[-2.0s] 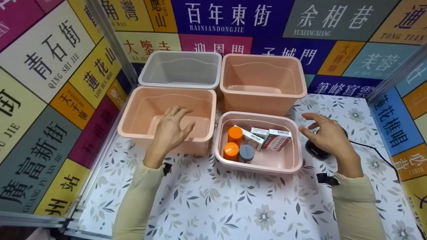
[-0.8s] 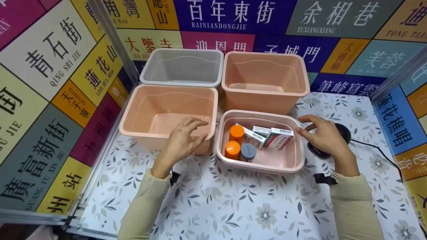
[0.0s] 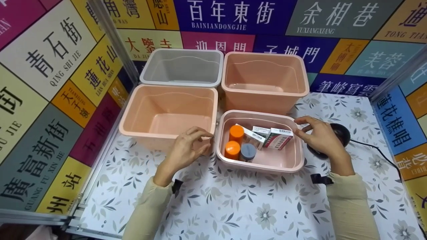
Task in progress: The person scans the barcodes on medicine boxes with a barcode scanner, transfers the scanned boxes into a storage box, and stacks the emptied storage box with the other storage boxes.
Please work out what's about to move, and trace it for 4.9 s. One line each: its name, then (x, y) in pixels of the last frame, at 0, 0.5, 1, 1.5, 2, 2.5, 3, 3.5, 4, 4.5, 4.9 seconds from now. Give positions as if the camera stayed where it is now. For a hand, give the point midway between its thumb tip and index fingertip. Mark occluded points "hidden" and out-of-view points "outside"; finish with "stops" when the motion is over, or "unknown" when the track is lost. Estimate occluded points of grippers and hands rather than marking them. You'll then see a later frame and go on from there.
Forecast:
left hand: (215, 137) (217, 144) (221, 149) (225, 153) (227, 153) stops
right hand: (297, 122) (297, 124) (295, 125) (294, 127) (293, 128) (290, 128) (287, 131) (285, 134) (284, 135) (284, 133) (288, 131)

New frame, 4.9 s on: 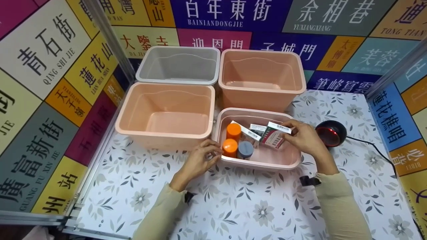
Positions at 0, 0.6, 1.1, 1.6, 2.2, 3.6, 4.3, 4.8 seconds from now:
white, green and red medicine box: (275, 135) (281, 130) (291, 127) (300, 125) (316, 124) (329, 139) (332, 144) (333, 146)
right hand: (285, 128) (295, 124) (306, 123) (318, 122) (335, 122) (347, 137) (350, 141) (352, 144)

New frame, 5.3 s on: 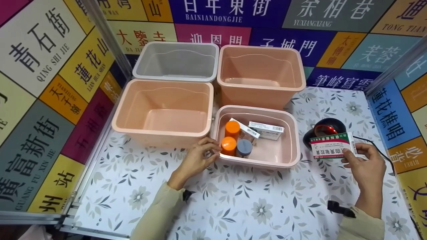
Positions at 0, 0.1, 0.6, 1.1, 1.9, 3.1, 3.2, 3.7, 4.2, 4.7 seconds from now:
white, green and red medicine box: (333, 145) (333, 146) (332, 148) (332, 150) (332, 151) (330, 152) (329, 152) (329, 153) (328, 154) (332, 152)
right hand: (352, 144) (353, 145) (352, 148) (352, 151) (352, 153) (350, 151) (350, 151) (351, 152) (349, 155) (353, 154)

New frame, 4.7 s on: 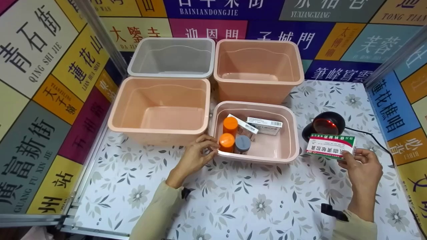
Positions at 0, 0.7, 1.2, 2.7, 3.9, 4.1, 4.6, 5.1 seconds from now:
white, green and red medicine box: (331, 146) (331, 142) (331, 133) (322, 109) (317, 84) (316, 83) (314, 76) (310, 71)
right hand: (353, 148) (354, 144) (353, 135) (344, 109) (338, 83) (337, 82) (334, 75) (330, 70)

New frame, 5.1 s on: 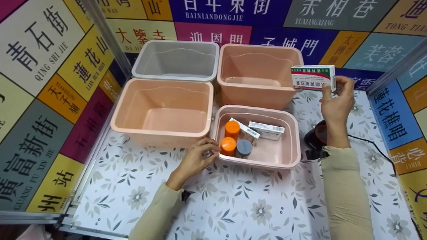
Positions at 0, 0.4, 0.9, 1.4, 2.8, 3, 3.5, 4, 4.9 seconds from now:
white, green and red medicine box: (313, 78) (308, 75) (299, 75) (293, 76) (286, 86) stops
right hand: (333, 78) (327, 74) (316, 73) (311, 74) (302, 76) (303, 76) (304, 78) (303, 79) (299, 87)

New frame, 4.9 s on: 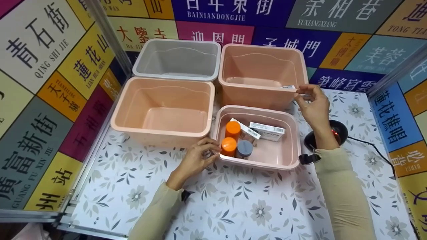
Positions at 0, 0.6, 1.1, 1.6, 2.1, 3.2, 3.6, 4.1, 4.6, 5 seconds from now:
right hand: (301, 88) (297, 96) (294, 103) (287, 112) (278, 120) (273, 123) (272, 126) stops

